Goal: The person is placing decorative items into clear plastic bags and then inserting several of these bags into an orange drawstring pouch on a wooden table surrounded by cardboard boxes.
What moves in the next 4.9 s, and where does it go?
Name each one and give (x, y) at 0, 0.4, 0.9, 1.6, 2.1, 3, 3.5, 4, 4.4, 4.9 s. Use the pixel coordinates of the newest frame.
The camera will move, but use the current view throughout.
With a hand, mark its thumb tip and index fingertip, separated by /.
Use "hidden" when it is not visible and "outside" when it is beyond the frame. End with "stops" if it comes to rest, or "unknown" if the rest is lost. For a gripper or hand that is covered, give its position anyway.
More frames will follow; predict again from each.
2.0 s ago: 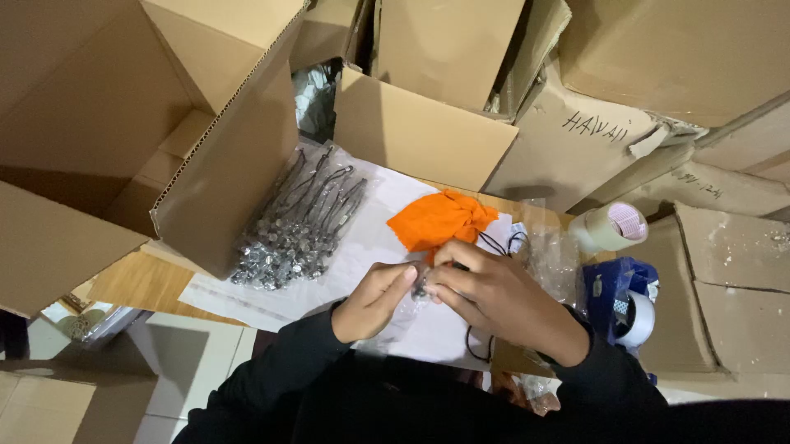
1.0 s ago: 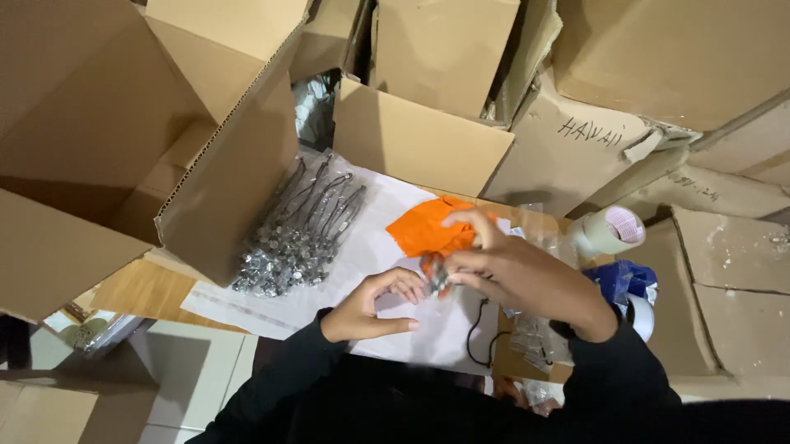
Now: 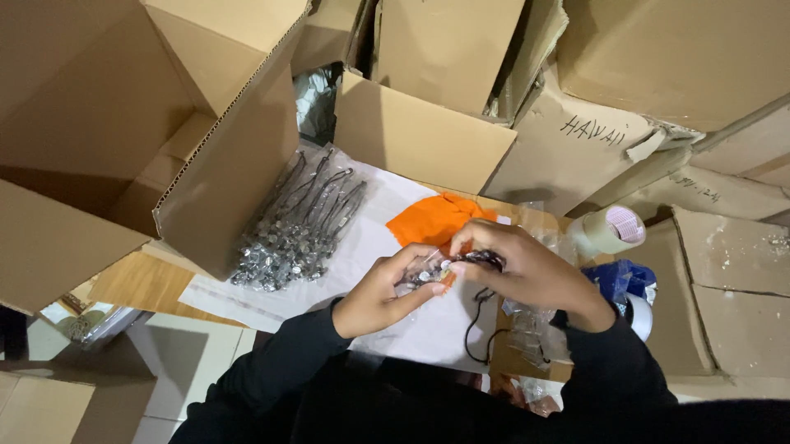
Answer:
black cord necklace with metal beads: (442, 268) (440, 270) (425, 268) (426, 274) (447, 299) (456, 245) (458, 226) (442, 241) (424, 238) (431, 244)
clear plastic bag: (420, 276) (422, 279) (416, 274) (414, 283) (430, 305) (425, 269) (432, 243) (434, 247) (424, 238) (424, 253)
left hand: (441, 289)/(445, 258) (445, 288)/(448, 256) (442, 277)/(442, 255) (436, 288)/(440, 268) (444, 321)/(440, 278) (391, 296)/(384, 273) (395, 279)/(389, 255) (431, 265)/(433, 254) (413, 249)/(417, 242) (434, 253)/(438, 221)
right hand: (460, 270)/(451, 254) (451, 264)/(448, 263) (447, 271)/(440, 267) (454, 280)/(451, 279) (458, 291)/(457, 284) (493, 232)/(486, 236) (492, 218)/(493, 213) (461, 237)/(460, 229) (471, 239)/(468, 237) (457, 233)/(452, 240)

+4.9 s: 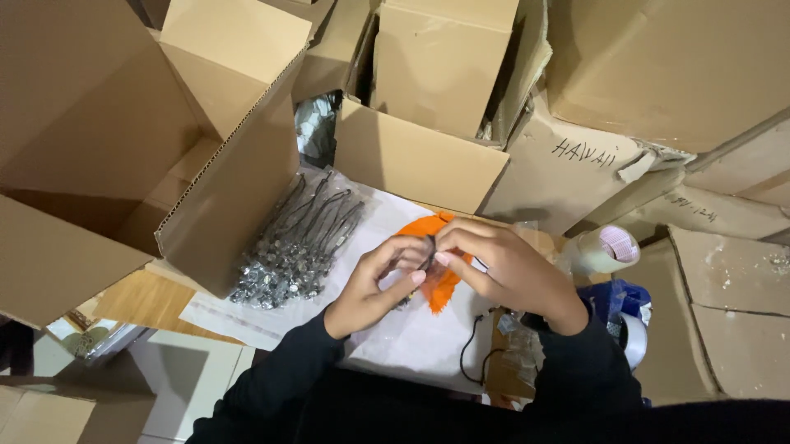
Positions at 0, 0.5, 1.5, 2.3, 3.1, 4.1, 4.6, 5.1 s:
black cord necklace with metal beads: (420, 265) (425, 249) (436, 264) (431, 262) (421, 262) (407, 276) (398, 264) (411, 265)
clear plastic bag: (413, 274) (417, 273) (436, 264) (437, 249) (426, 245) (405, 267) (393, 260) (403, 258)
left hand: (424, 274)/(428, 243) (414, 271)/(418, 237) (405, 271)/(391, 231) (423, 271)/(417, 252) (415, 263)/(412, 242) (399, 265)/(398, 249) (378, 255)/(352, 246) (384, 240)/(383, 235)
right hand: (443, 255)/(439, 261) (443, 260)/(442, 263) (472, 229)/(471, 233) (461, 229)/(474, 199) (437, 257)/(428, 245) (416, 270)/(411, 269) (602, 398)/(582, 395) outside

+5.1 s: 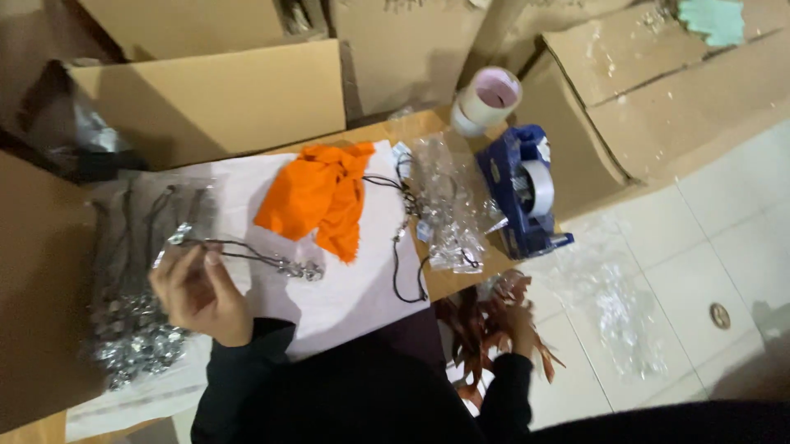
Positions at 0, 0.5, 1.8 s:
black cord necklace with metal beads: (262, 259) (279, 261) (268, 259)
clear plastic bag: (506, 287) (504, 288) (472, 234)
right hand: (512, 299)/(539, 292) (487, 289)/(508, 281) (456, 253)/(487, 227)

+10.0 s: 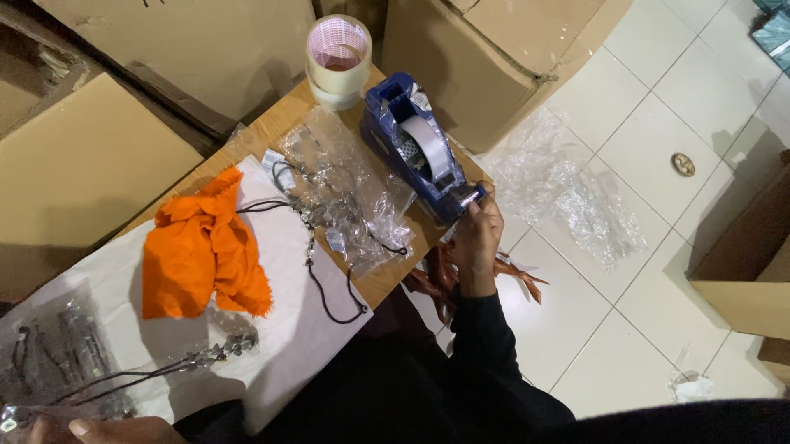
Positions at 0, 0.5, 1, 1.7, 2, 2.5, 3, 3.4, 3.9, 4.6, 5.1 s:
black cord necklace with metal beads: hidden hidden (160, 379) (112, 420) (94, 423) (119, 433) (113, 430) (113, 423) (113, 410) (123, 396) (166, 408)
clear plastic bag: hidden hidden (131, 389) (103, 420) (88, 421) (104, 427) (101, 425) (101, 418) (104, 406) (118, 394) (147, 402)
right hand: (470, 203)/(473, 212) (482, 211)/(480, 219) (432, 252)/(433, 260) (142, 414)/(146, 409) (112, 428)/(120, 407) (98, 399)/(121, 392) (128, 430)/(129, 416) (134, 409)/(148, 411) (133, 397)/(147, 397) (139, 372)/(156, 377) (159, 375)/(171, 347)

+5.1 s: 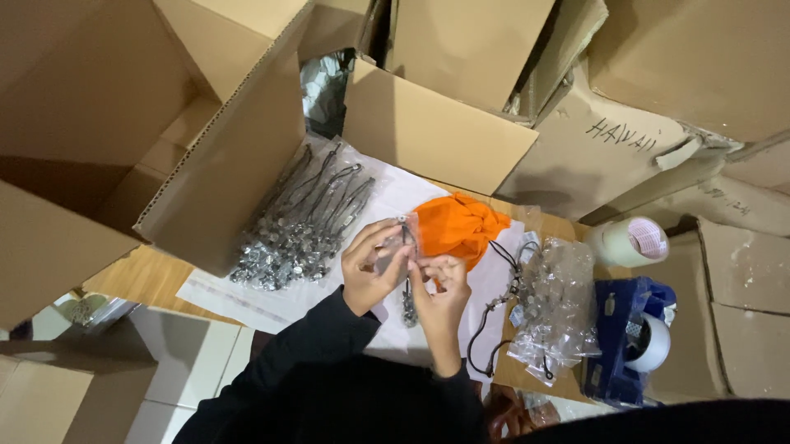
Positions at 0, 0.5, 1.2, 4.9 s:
black cord necklace with metal beads: (409, 284) (398, 264) (315, 154) (338, 206)
clear plastic bag: (407, 270) (401, 257) (320, 143) (342, 200)
left hand: (405, 246)/(396, 226) (398, 293)/(398, 256) (312, 198)/(300, 155) (493, 302)/(506, 300)
right hand: (410, 264)/(435, 261) (388, 292)/(382, 278) (380, 384)/(363, 370) unknown

